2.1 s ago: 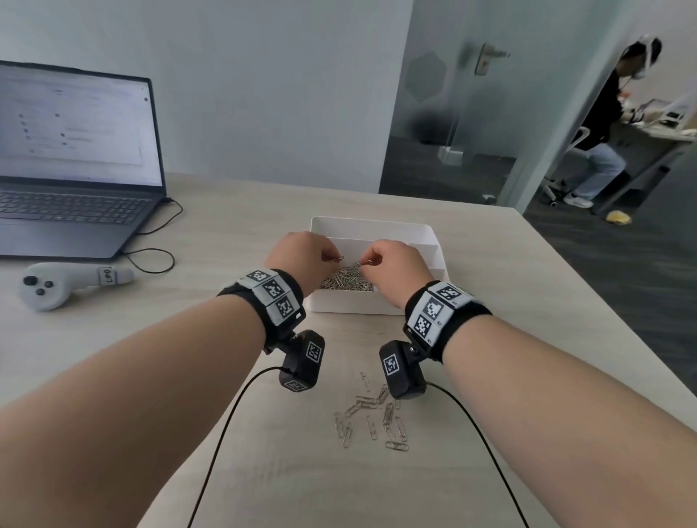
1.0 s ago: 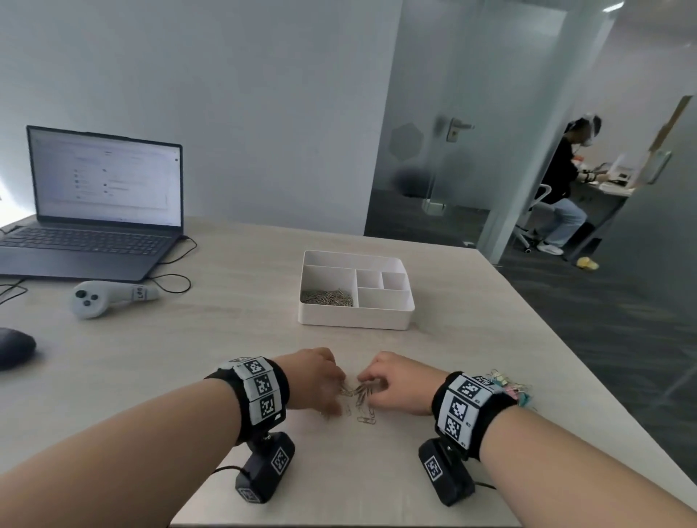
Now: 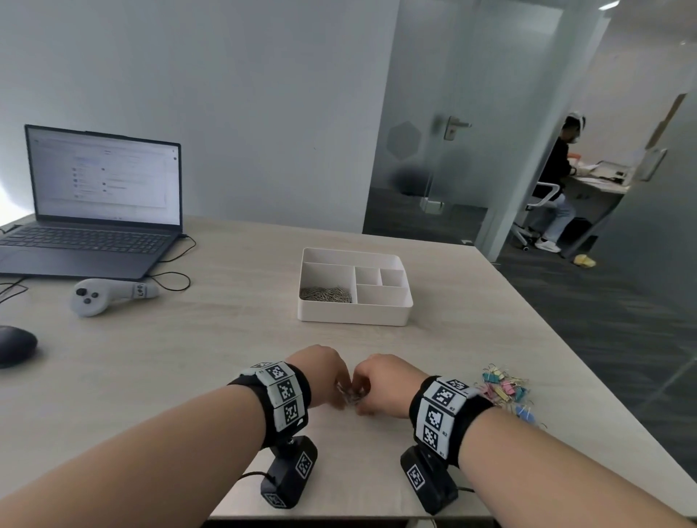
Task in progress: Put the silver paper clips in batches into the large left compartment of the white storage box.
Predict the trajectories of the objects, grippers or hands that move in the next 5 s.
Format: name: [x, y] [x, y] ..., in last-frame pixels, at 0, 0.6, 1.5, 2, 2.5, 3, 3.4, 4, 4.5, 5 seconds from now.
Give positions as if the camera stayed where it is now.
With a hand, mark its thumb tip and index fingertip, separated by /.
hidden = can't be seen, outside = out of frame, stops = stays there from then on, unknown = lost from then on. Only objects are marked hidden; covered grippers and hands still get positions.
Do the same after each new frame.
bunch of silver paper clips: [351, 396] [353, 392] [331, 292] hidden hidden hidden hidden hidden hidden hidden
small bunch of silver paper clips: hidden hidden [328, 399] [328, 399] [335, 397] [345, 398] [341, 398] [329, 373] [316, 323] [322, 285]
pinch of silver paper clips: hidden hidden [372, 411] [372, 411] [371, 408] [369, 414] [371, 415] [362, 366] [356, 332] [349, 286]
left hand: [346, 400]/[349, 384] [343, 392]/[332, 392] [319, 283]/[318, 289] [317, 326]/[322, 326] [331, 398]/[342, 389] [344, 396]/[345, 391] [340, 395]/[336, 390] [326, 381]/[322, 380] [318, 330]/[314, 321] [321, 279]/[324, 279]
right hand: [356, 408]/[354, 388] [361, 389]/[359, 384] [342, 288]/[341, 290] [361, 342]/[352, 342] [378, 395]/[359, 389] [375, 411]/[371, 409] [379, 416]/[377, 414] [378, 409]/[377, 405] [358, 341]/[356, 332] [356, 287]/[349, 284]

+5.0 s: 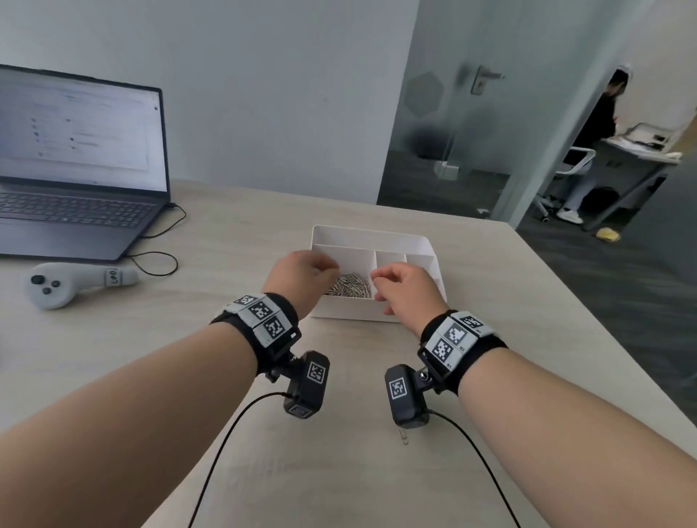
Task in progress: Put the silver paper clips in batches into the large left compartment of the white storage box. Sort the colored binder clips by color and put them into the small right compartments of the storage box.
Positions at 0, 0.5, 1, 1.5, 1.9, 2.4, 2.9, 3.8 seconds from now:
bunch of colored binder clips: [573, 418] [573, 418] [573, 418] [573, 418] [573, 418] [580, 432] [568, 430] [466, 315]
left hand: [336, 269]/[340, 270] [399, 435]/[411, 424] [393, 379]/[396, 378] [352, 274]/[354, 267] [405, 348]/[415, 347] [551, 465]/[535, 379] [544, 440]/[545, 413] [431, 291]/[428, 284]
right hand: [379, 279]/[371, 276] [433, 355]/[426, 358] [448, 362]/[438, 362] [452, 364]/[442, 363] [468, 364]/[458, 364] [597, 476]/[576, 386] [573, 455]/[553, 422] [464, 315]/[459, 300]

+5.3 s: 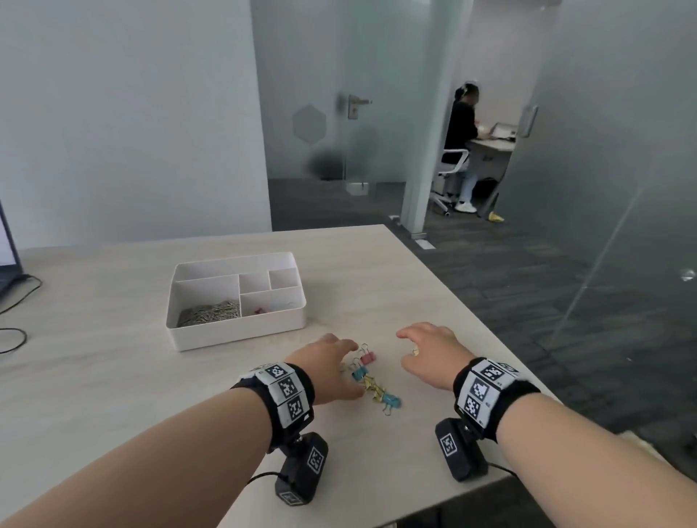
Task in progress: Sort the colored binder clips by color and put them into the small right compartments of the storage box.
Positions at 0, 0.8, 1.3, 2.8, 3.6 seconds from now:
small bunch of blue and yellow binder clips: [366, 379] [369, 381] [343, 387] [254, 284] [253, 308]
pink binder clip: [368, 357] [374, 360] [378, 362] [291, 285] hidden
left hand: [365, 391]/[357, 343] [376, 399]/[368, 378] [349, 403]/[349, 380] [274, 288]/[266, 286] [244, 312]/[248, 304]
right hand: [406, 355]/[398, 332] [375, 409]/[366, 383] [386, 377]/[381, 339] [289, 293]/[293, 290] [283, 366]/[273, 360]

